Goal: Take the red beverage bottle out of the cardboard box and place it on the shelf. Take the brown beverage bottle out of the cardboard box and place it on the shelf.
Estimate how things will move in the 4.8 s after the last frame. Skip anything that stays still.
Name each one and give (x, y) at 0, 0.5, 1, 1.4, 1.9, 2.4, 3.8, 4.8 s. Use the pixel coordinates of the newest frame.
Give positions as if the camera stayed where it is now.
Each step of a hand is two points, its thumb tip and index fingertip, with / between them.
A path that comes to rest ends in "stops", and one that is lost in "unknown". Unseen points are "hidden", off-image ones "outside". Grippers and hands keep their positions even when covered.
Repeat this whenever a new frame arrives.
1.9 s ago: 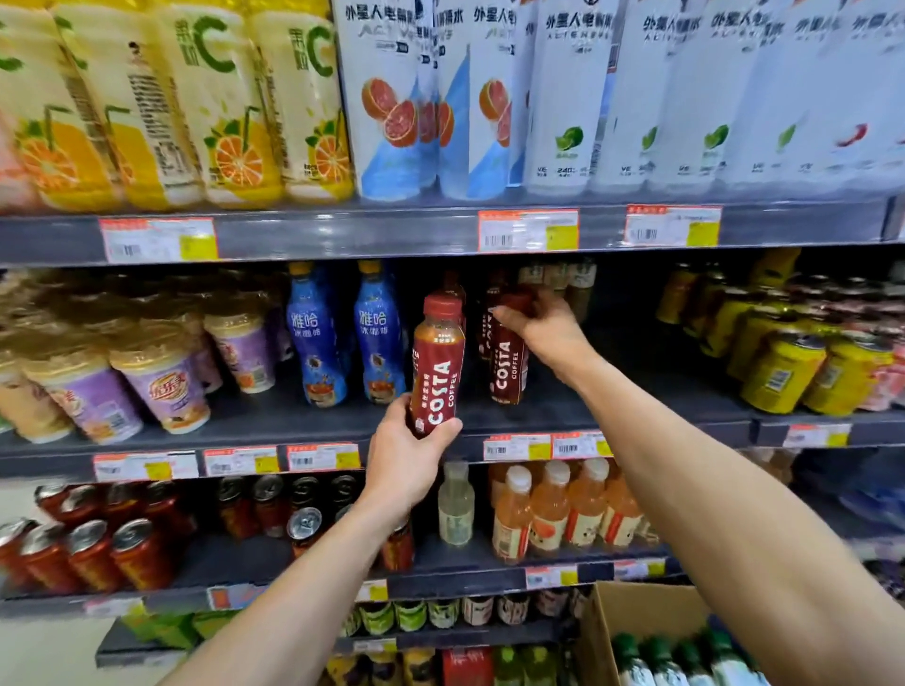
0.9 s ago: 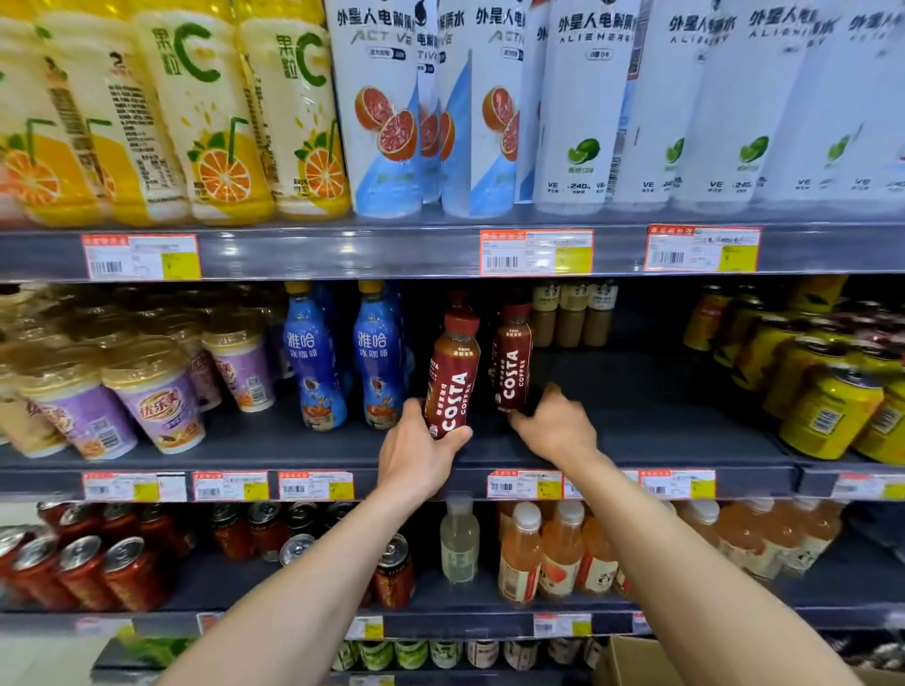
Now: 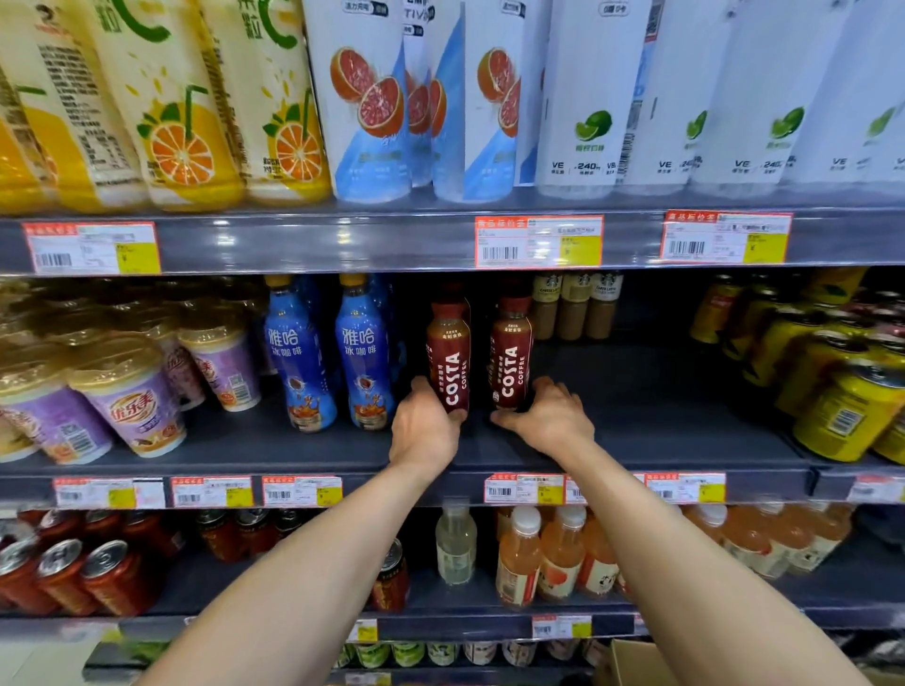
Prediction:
brown Starbucks bottle with green cap: hidden hidden (467, 431) hidden hidden hidden outside outside
left hand: (461, 409)/(431, 392) (462, 406)/(435, 393) (463, 410)/(435, 397) (470, 432)/(437, 424) (518, 568)/(501, 497) outside outside outside
right hand: (489, 413)/(530, 389) (490, 411)/(525, 393) (490, 414)/(521, 398) (509, 421)/(535, 414) (562, 545)/(578, 486) outside outside outside

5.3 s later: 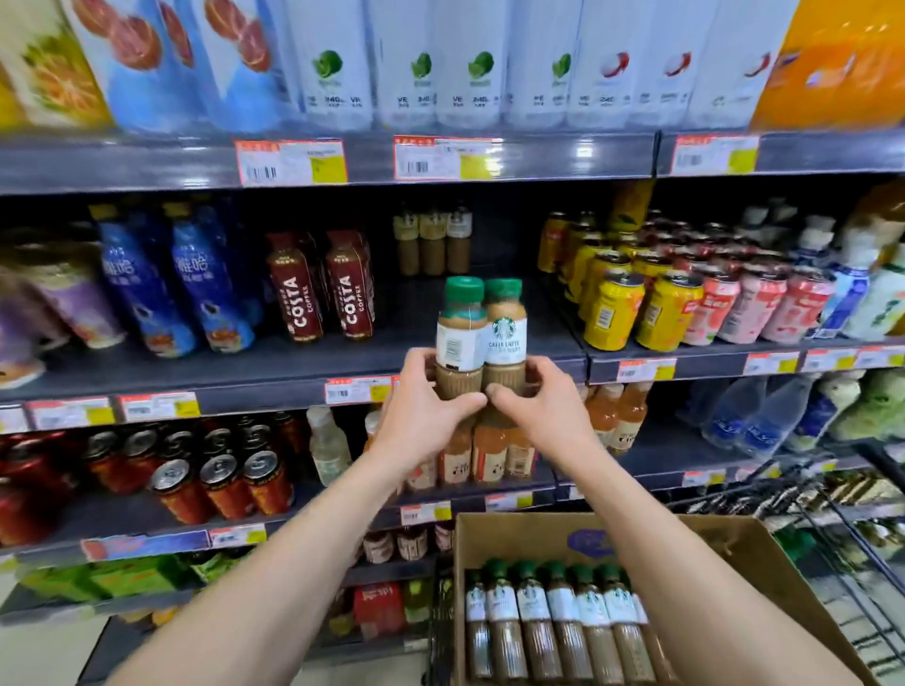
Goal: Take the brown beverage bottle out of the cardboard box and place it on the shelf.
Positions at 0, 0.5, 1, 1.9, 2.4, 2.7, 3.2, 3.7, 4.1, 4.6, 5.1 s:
brown Starbucks bottle with green cap: (461, 341) (436, 285) (439, 285) (440, 280) (441, 280) (453, 283) (490, 259) (513, 234) stops
brown Starbucks bottle with green cap: (505, 341) (492, 290) (491, 282) (492, 228) (486, 227) stops
left hand: (485, 397)/(448, 358) (461, 323)/(415, 298) (456, 333)/(424, 309) (459, 324)/(428, 315) (458, 324)/(430, 312) (461, 332)/(438, 299) (451, 328)/(437, 303) stops
right hand: (490, 387)/(508, 363) (483, 321)/(496, 302) (471, 329)/(497, 306) (479, 264)/(499, 249) (478, 265)/(501, 253) (479, 308)/(465, 290) (473, 289)/(493, 268) (501, 260)/(523, 249) (491, 255)/(524, 244) (496, 259)/(526, 243) (501, 259)/(522, 246)

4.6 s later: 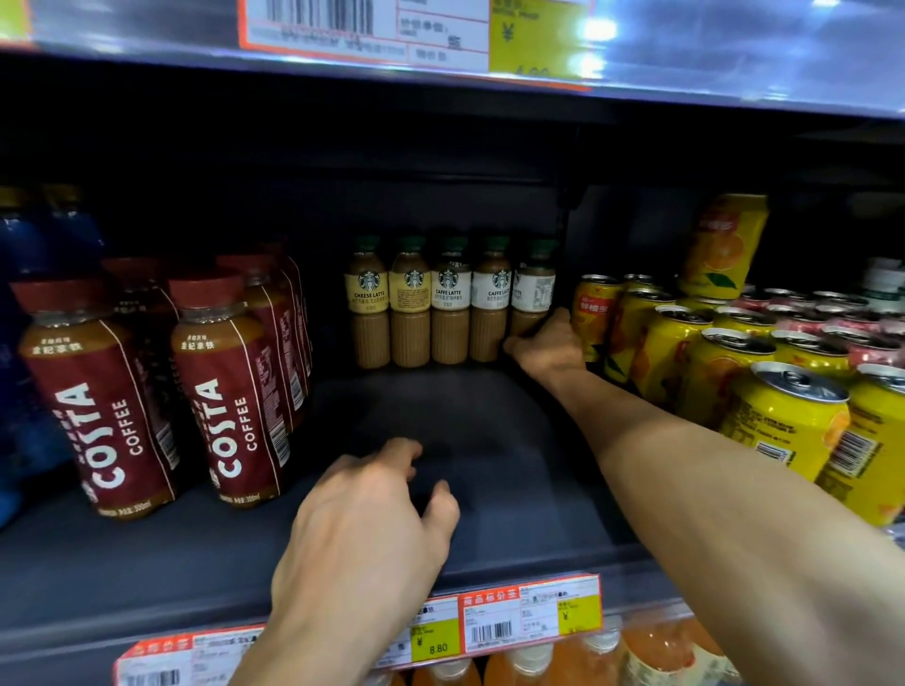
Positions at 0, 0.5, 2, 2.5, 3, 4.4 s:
left hand: (447, 474)/(419, 428) (447, 475)/(421, 428) (482, 582)/(427, 529) outside unknown
right hand: (506, 342)/(547, 319) (513, 342)/(541, 323) (522, 528)/(543, 484) outside outside outside

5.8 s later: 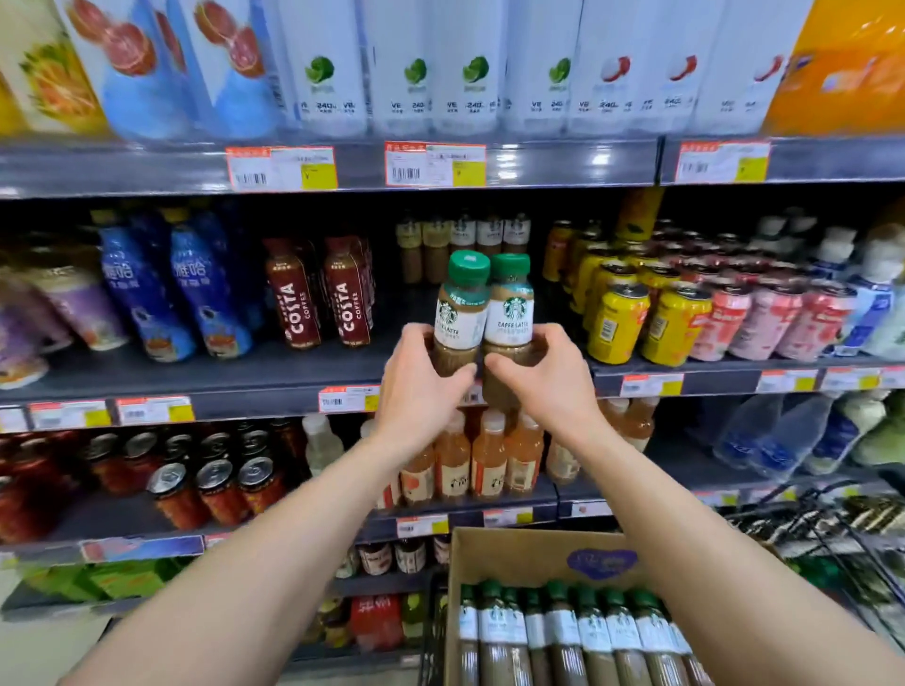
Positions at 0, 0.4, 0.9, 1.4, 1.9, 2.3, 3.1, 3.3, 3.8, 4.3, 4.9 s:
brown Starbucks bottle with green cap: (460, 315) (441, 294) (439, 288) (440, 287) (451, 273) (470, 250) stops
brown Starbucks bottle with green cap: (509, 318) (512, 291) (507, 258) (510, 248) stops
left hand: (474, 365)/(440, 333) (451, 332)/(421, 313) (453, 330)/(425, 308) (455, 326)/(423, 289) (462, 316)/(438, 299) (478, 284)/(455, 278) (485, 282)/(458, 274) (480, 289)/(458, 281) (479, 349)/(463, 338) (505, 554)/(487, 524) outside
right hand: (489, 358)/(518, 333) (496, 313)/(522, 301) (491, 292)/(512, 288) (496, 279)/(513, 281) (496, 309)/(508, 301) (495, 307)/(509, 303) (496, 308)/(508, 304) (495, 308)/(508, 303) (490, 338)/(505, 329) (559, 521)/(569, 493) outside

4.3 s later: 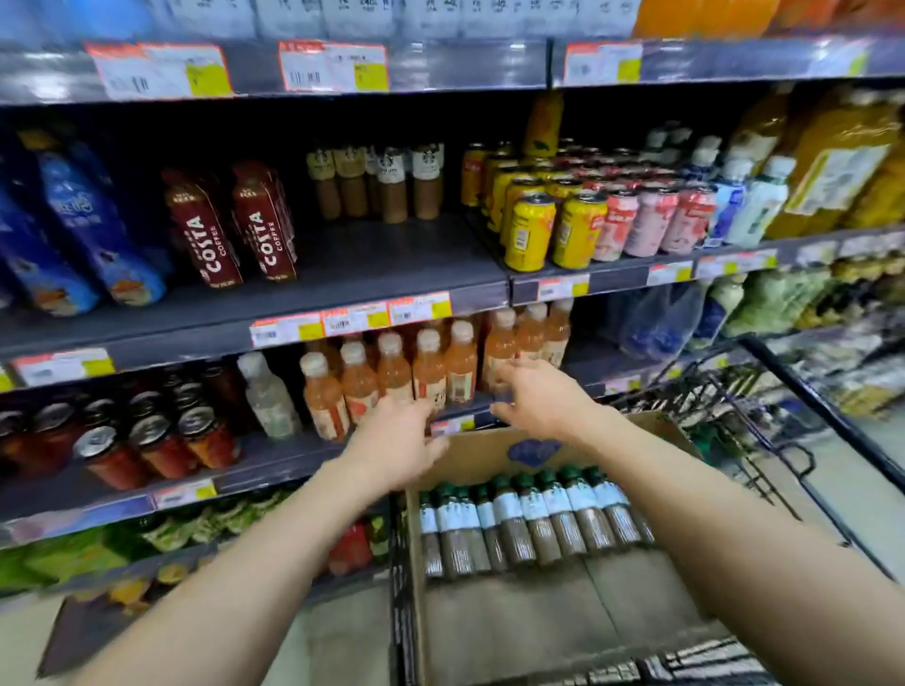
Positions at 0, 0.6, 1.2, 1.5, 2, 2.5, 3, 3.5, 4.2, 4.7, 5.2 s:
brown Starbucks bottle with green cap: hidden hidden (518, 510) (518, 516) (501, 483) (387, 378) (323, 227) (331, 218) (333, 219) (339, 210) (338, 183)
brown Starbucks bottle with green cap: hidden hidden (588, 500) (591, 505) (568, 475) (450, 389) (386, 225) (372, 198) (363, 179) stops
left hand: (449, 436)/(431, 418) (533, 592)/(516, 579) (532, 532)/(514, 541) (528, 542)/(508, 546) (512, 519)/(484, 509) (403, 426)/(372, 399) (345, 277)/(315, 249) (352, 259)/(326, 244) (355, 262)/(331, 252) (359, 253)/(331, 243) (352, 218)/(328, 210)
right hand: (493, 404)/(500, 382) (605, 560)/(609, 557) (574, 521)/(600, 521) (581, 528)/(602, 524) (557, 511)/(571, 499) (432, 430)/(462, 405) (375, 270)/(406, 247) (367, 234)/(390, 222) (364, 221)/(382, 220) (376, 230)/(392, 224) (387, 255)/(394, 241)

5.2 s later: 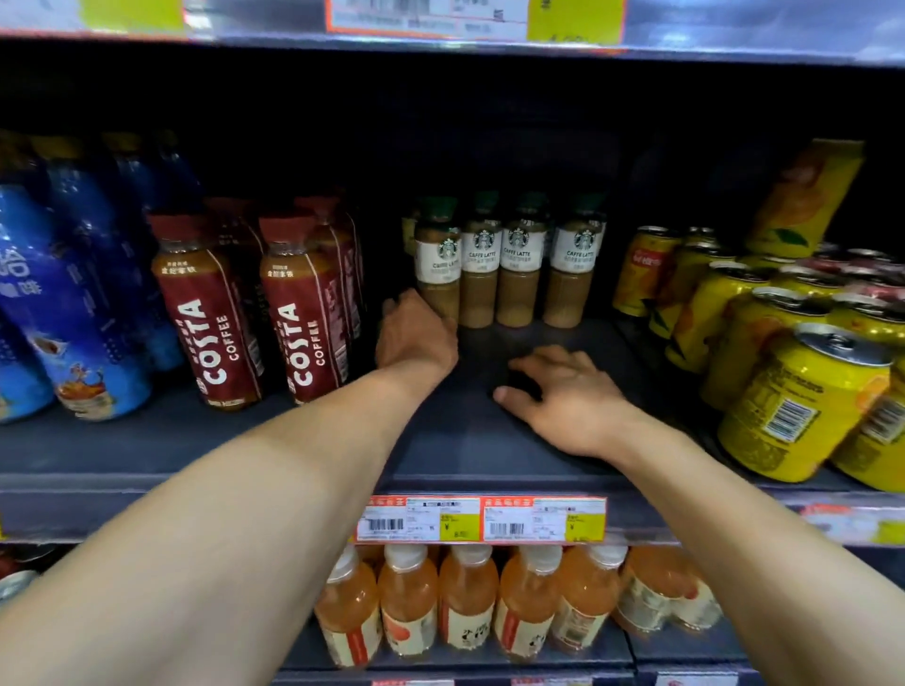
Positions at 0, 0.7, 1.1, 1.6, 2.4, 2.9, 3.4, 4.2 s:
left hand: (449, 316)/(418, 300) (432, 305)/(407, 299) (468, 363)/(452, 350) (484, 533)/(455, 473) outside outside outside outside
right hand: (493, 386)/(506, 358) (482, 397)/(505, 359) (482, 395)/(507, 362) (511, 439)/(539, 437) outside outside outside outside

